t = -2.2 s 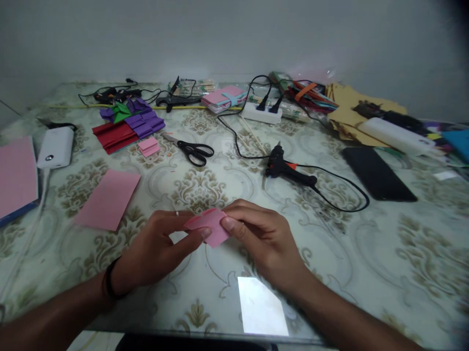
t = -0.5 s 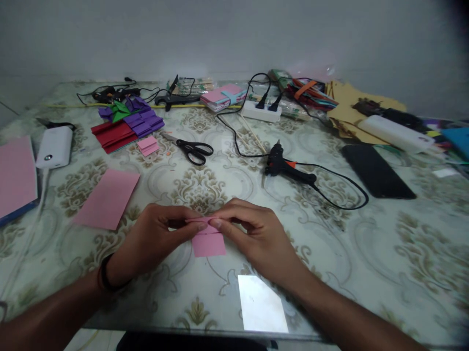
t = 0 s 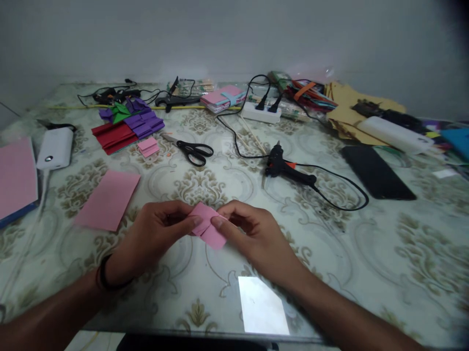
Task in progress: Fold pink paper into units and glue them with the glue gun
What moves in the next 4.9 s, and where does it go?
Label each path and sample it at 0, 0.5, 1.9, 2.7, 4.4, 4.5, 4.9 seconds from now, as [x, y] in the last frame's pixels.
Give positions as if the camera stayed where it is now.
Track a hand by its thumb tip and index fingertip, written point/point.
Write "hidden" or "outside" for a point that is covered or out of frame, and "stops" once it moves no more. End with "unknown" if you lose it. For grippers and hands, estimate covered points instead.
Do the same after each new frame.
small folded pink paper: [207, 225] [215, 231] [214, 225] [212, 236] [207, 229] [206, 232] [198, 226]
left hand: [202, 218]/[201, 226] [206, 227]/[200, 242] [205, 227]/[204, 239] [209, 231]/[200, 245] [207, 228]/[204, 232] [207, 230]/[205, 235] [199, 223]/[194, 231]
right hand: [211, 219]/[212, 228] [215, 217]/[217, 231] [207, 228]/[205, 236] [203, 250]/[214, 261] [208, 232]/[223, 239] [209, 234]/[222, 241] [225, 230]/[234, 232]

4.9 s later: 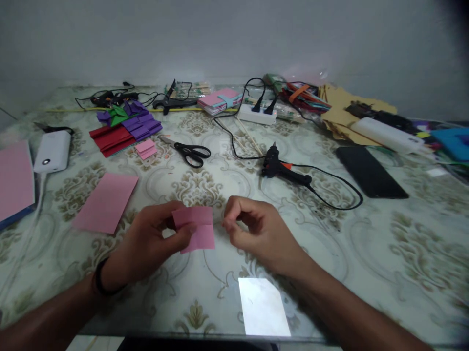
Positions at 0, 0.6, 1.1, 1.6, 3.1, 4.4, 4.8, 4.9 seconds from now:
small folded pink paper: [196, 227] [208, 232] [203, 233] [202, 238] [203, 243] [206, 228] [207, 226] [207, 231]
left hand: [197, 224]/[192, 232] [205, 234]/[201, 241] [197, 231]/[198, 240] [200, 234]/[199, 244] [195, 242]/[204, 247] [203, 230]/[203, 238] [203, 229]/[201, 236] [202, 232]/[197, 241]
right hand: [223, 231]/[231, 233] [214, 236]/[215, 241] [211, 235]/[214, 240] [213, 238]/[218, 243] [218, 243]/[227, 250] [214, 227]/[221, 237] [210, 230]/[220, 239] [211, 236]/[217, 241]

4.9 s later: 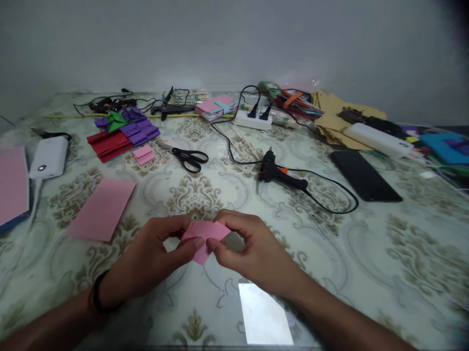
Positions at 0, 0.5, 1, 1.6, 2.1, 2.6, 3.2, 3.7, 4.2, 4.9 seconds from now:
small folded pink paper: [204, 237] [201, 235] [199, 240] [202, 238] [203, 234] [199, 231] [200, 236] [203, 248] [198, 230] [192, 223]
left hand: [199, 238]/[194, 248] [196, 234]/[191, 245] [187, 235]/[191, 213] [184, 238]/[189, 220] [192, 234]/[191, 212] [200, 238]/[196, 248] [198, 245]/[196, 255] [199, 255]/[187, 266] [203, 234]/[200, 242] [191, 218]/[192, 242]
right hand: [209, 242]/[214, 248] [213, 239]/[216, 243] [223, 239]/[209, 249] [218, 239]/[211, 238] [208, 234]/[222, 247] [197, 240]/[208, 236] [204, 246]/[216, 252] [208, 245]/[209, 250] [204, 235]/[208, 245] [217, 236]/[202, 208]

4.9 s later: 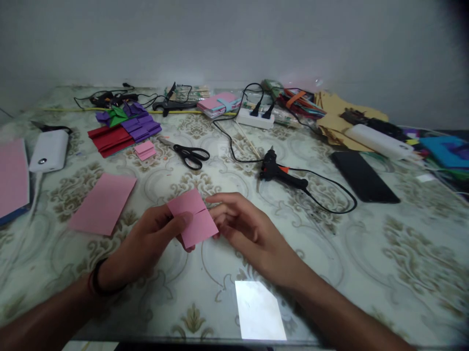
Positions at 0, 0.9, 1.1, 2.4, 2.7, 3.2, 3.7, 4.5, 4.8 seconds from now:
small folded pink paper: [193, 218] [204, 219] [203, 218] [202, 220] stops
left hand: [193, 214]/[193, 237] [197, 219]/[199, 225] [195, 220]/[198, 224] [190, 219]/[200, 222] [188, 222]/[196, 225] [195, 219]/[195, 218] [196, 220]/[197, 222] stops
right hand: [218, 231]/[204, 204] [209, 218]/[219, 230] [210, 219]/[216, 227] [218, 218]/[207, 228] [212, 222]/[204, 228] [202, 221]/[200, 222] [204, 220]/[201, 222] stops

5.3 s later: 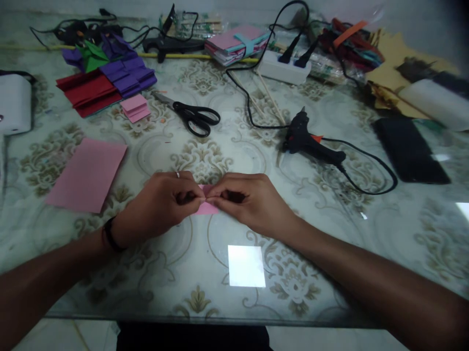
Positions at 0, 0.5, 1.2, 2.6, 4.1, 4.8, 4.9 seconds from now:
left hand: [199, 196]/[198, 206] [197, 194]/[194, 208] [199, 203]/[199, 213] [190, 207]/[191, 213] [196, 210]/[190, 215] [194, 206]/[197, 210] [192, 206]/[191, 214]
right hand: [209, 197]/[207, 201] [219, 200]/[218, 204] [212, 204]/[215, 211] [207, 208]/[214, 215] [209, 207]/[215, 211] [210, 205]/[207, 209] [209, 208]/[209, 212]

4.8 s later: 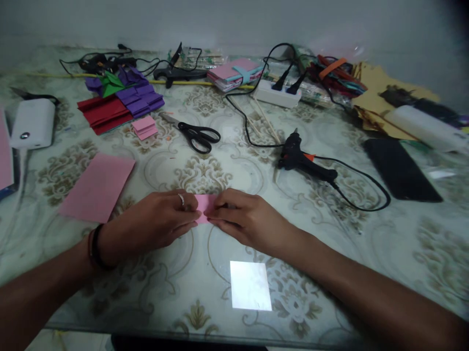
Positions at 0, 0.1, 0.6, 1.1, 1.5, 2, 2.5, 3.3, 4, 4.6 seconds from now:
small folded pink paper: [204, 209] [204, 210] [205, 212] [203, 212] [203, 213] [207, 212] [213, 215] [205, 220] [201, 220] [201, 227]
left hand: [196, 219]/[199, 222] [194, 218]/[193, 226] [189, 225]/[185, 230] [193, 235]/[197, 236] [192, 233]/[201, 231] [189, 221]/[199, 229] [197, 241]/[201, 236] [202, 221]/[202, 224] [197, 212]/[200, 216] [193, 219]/[190, 232]
right hand: [211, 218]/[208, 222] [210, 221]/[210, 225] [219, 231]/[226, 241] [210, 247]/[204, 238] [216, 242]/[221, 250] [220, 209]/[202, 209] [221, 205]/[209, 204] [211, 219]/[205, 223] [211, 212]/[208, 213] [212, 218]/[207, 223]

